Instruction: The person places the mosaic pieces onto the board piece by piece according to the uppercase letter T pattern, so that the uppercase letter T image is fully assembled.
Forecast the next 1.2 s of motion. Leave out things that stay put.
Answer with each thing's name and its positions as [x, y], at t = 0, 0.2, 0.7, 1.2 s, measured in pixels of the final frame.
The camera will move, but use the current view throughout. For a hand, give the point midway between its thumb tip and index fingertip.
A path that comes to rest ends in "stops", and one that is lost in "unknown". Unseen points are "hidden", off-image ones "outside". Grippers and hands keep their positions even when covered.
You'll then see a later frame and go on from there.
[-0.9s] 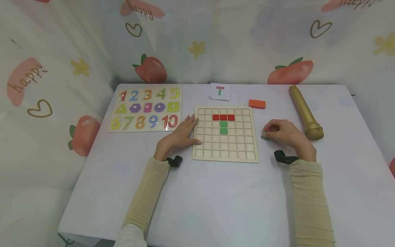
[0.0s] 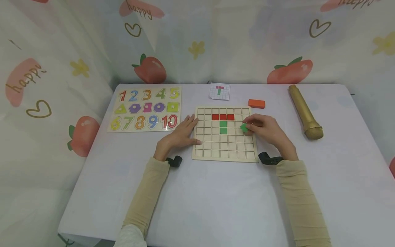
green square mosaic tile: [244, 128] [239, 127] [226, 134] hidden
right hand: [251, 125] [247, 126] [235, 134] unknown

